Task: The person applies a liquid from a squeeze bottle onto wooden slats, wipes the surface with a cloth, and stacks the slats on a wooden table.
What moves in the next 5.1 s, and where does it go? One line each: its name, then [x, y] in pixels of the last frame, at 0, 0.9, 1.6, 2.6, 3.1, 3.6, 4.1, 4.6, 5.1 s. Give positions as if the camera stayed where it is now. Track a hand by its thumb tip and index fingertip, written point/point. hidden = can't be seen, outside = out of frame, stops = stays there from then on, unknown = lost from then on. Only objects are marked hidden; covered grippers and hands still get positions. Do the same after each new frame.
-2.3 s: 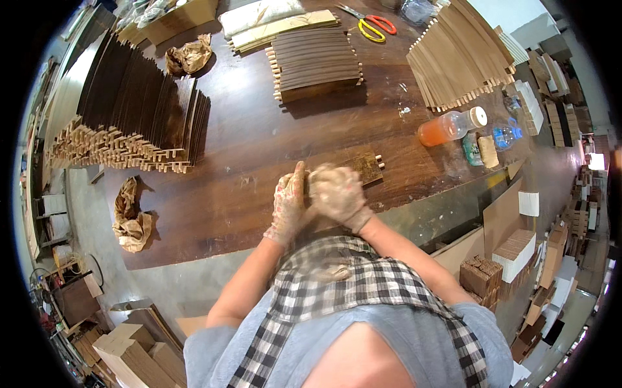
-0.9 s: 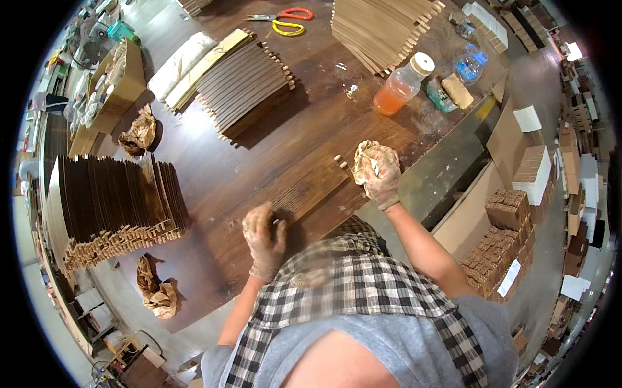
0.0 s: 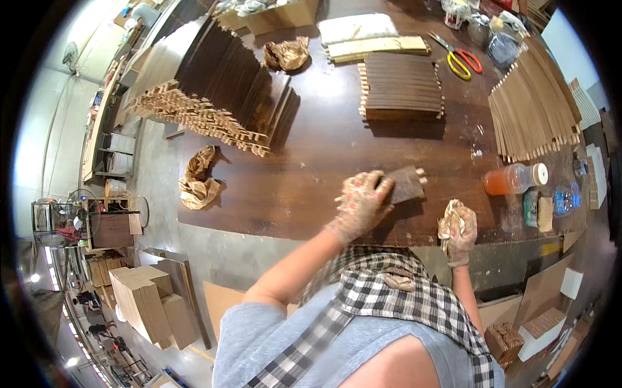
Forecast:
crumpled stained cloth: [450, 221] [446, 219] [431, 149] [452, 176] [458, 186] [417, 194] [404, 182] [381, 181] [457, 184]
dark wooden slat with dowels: [386, 190] [263, 101] [262, 111] stops
dark wooden slat with dowels: hidden hidden [399, 116] [406, 194] [408, 195] [401, 196] [402, 196] [405, 193] [409, 192]
left hand: [385, 203]/[387, 175] [296, 87]/[293, 73] [372, 122]/[345, 93] [383, 212]/[372, 165] [379, 211]/[373, 166] [377, 211]/[374, 171] [378, 215]/[377, 201] [379, 212]/[377, 207] [380, 207]/[378, 176]
right hand: [448, 218]/[453, 210] [446, 216]/[450, 211] [432, 131]/[450, 112] [441, 176]/[446, 170] [445, 187]/[453, 180] [416, 201]/[425, 192] [397, 191]/[399, 187] [389, 186]/[386, 182] [453, 181]/[460, 172]

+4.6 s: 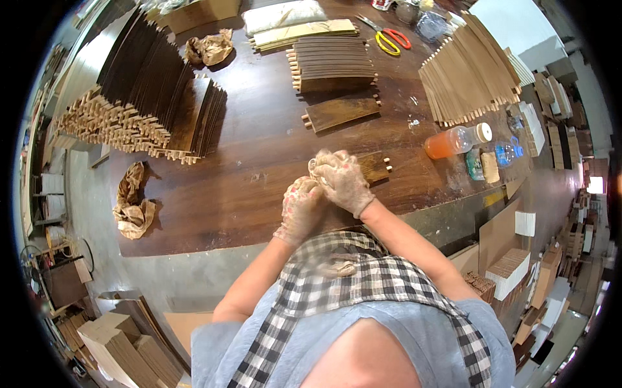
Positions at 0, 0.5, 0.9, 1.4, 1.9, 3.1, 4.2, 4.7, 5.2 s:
crumpled stained cloth: [324, 166] [398, 155] [415, 182] [394, 135] [404, 139] [387, 137] [388, 150] [409, 169] [391, 141]
dark wooden slat with dowels: [350, 174] [355, 172] [352, 168] [357, 170] [354, 174] [190, 102] stops
dark wooden slat with dowels: [342, 112] [342, 112] [342, 112] [342, 112] [342, 112] [342, 112] [352, 158] [353, 171] [352, 171]
left hand: [327, 198]/[325, 193] [326, 192]/[320, 162] [337, 212]/[335, 180] [336, 203]/[322, 160] [334, 205]/[322, 159] [290, 141]/[269, 106] [325, 186]/[321, 154] [328, 198]/[312, 156] [332, 198]/[313, 154]
right hand: [332, 169]/[329, 166] [393, 153]/[399, 144] [413, 173]/[416, 169] [380, 137]/[388, 130] [395, 133]/[398, 131] [385, 123]/[394, 106] [389, 141]/[392, 136] [410, 158]/[415, 151] [383, 135]/[385, 130]

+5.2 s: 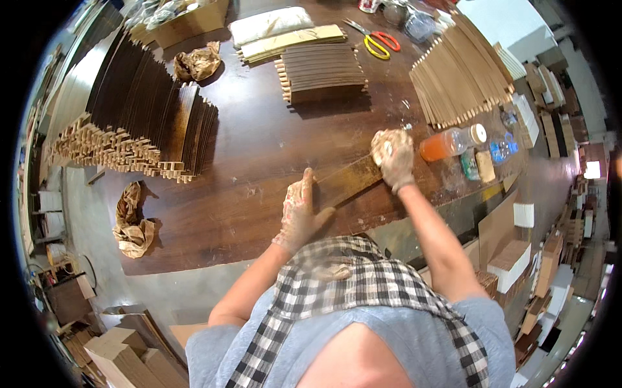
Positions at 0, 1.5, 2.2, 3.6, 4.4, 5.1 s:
crumpled stained cloth: [384, 146] [336, 175] [338, 175] [380, 181] [361, 178] [413, 193]
dark wooden slat with dowels: [346, 181] [330, 192] [329, 192] [342, 189] [336, 188] [347, 185]
left hand: [328, 208]/[307, 166] [321, 210]/[317, 193] [321, 211]/[319, 195] [318, 206]/[315, 192] [319, 204]/[317, 191] [319, 202]/[314, 173]
right hand: [375, 142]/[377, 136] [330, 180]/[331, 173] [332, 183]/[330, 175] [377, 178]/[376, 172] [355, 179]/[356, 170] [410, 190]/[412, 181]

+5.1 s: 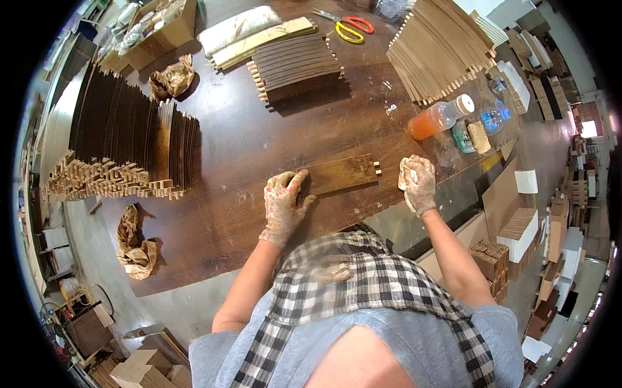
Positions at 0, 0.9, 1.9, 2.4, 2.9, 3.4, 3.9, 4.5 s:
crumpled stained cloth: [408, 175] [315, 170] [439, 190] [475, 176] [385, 196] [369, 208] [350, 256] [410, 188]
dark wooden slat with dowels: [337, 176] [334, 163] [333, 170] [338, 168] [337, 170] [337, 170] [340, 172] [334, 174]
tan sanding block: [478, 138] [478, 138] [478, 138] [477, 140] [374, 159] [362, 173] [325, 230] [395, 160]
left hand: [312, 198]/[302, 169] [321, 198]/[291, 159] [317, 206]/[311, 172] [311, 194]/[313, 176] [312, 183]/[319, 168] [314, 184]/[323, 167] [316, 179]/[325, 165] [310, 182]/[315, 170]
right hand: [404, 172]/[404, 162] [309, 184]/[307, 173] [447, 175]/[449, 169] [479, 152]/[487, 142] [385, 173]/[386, 170] [370, 186]/[374, 184] [343, 238]/[344, 234] [403, 173]/[403, 170]

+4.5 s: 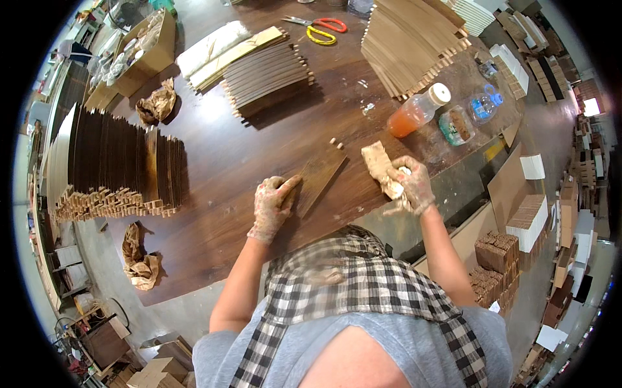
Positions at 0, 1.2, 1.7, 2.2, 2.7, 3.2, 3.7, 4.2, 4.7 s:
crumpled stained cloth: [398, 188] [372, 183] [321, 123] [379, 157] [361, 142] [437, 88] [461, 148] [478, 147] [336, 144]
dark wooden slat with dowels: [316, 180] [148, 160] [148, 168] stops
dark wooden slat with dowels: hidden [280, 98] [278, 103] [309, 168] [320, 166] [319, 171] [316, 170] [319, 172] [319, 176]
squeeze bottle of orange liquid: [417, 111] [417, 111] [417, 111] [417, 111] [417, 111] [415, 112] [429, 109] [444, 113] [418, 116]
tan sanding block: [377, 161] [465, 124] stops
left hand: [293, 190]/[298, 178] [164, 168]/[142, 152] [262, 129]/[232, 111] [276, 190]/[257, 169] [301, 195]/[286, 161] [291, 197]/[285, 169] [291, 196]/[284, 169] [291, 198]/[286, 169] [301, 199]/[290, 183]
right hand: [388, 173]/[389, 170] [367, 163]/[365, 158] [306, 105]/[314, 79] [370, 139]/[371, 133] [357, 138]/[358, 130] [438, 85]/[448, 67] [477, 119]/[468, 116] [492, 120]/[493, 116] [333, 153]/[334, 131]

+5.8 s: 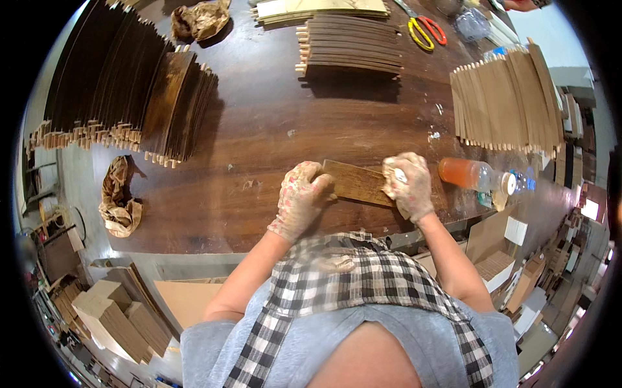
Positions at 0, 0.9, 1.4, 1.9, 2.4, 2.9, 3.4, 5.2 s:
crumpled stained cloth: [395, 179] [413, 186] [416, 200] [358, 162] [377, 148] [385, 152] [410, 142] [368, 185]
dark wooden slat with dowels: [359, 183] [359, 179] [361, 165] [360, 173] [354, 178] [354, 178] [363, 171] [346, 200]
tan sanding block: [500, 199] [500, 199] [500, 199] [500, 199] [500, 199] [500, 199] [500, 199] [340, 175]
left hand: [332, 196]/[328, 181] [325, 188]/[324, 165] [326, 192]/[338, 184] [334, 201]/[322, 159] [335, 204]/[323, 161] [338, 202]/[325, 159] [334, 197]/[326, 157] [321, 211]/[323, 209]
right hand: [386, 180]/[389, 165] [406, 182]/[412, 175] [417, 191]/[421, 188] [352, 164]/[361, 153] [364, 150]/[375, 137] [366, 160]/[380, 144] [401, 138]/[412, 129] [355, 190]/[358, 169]

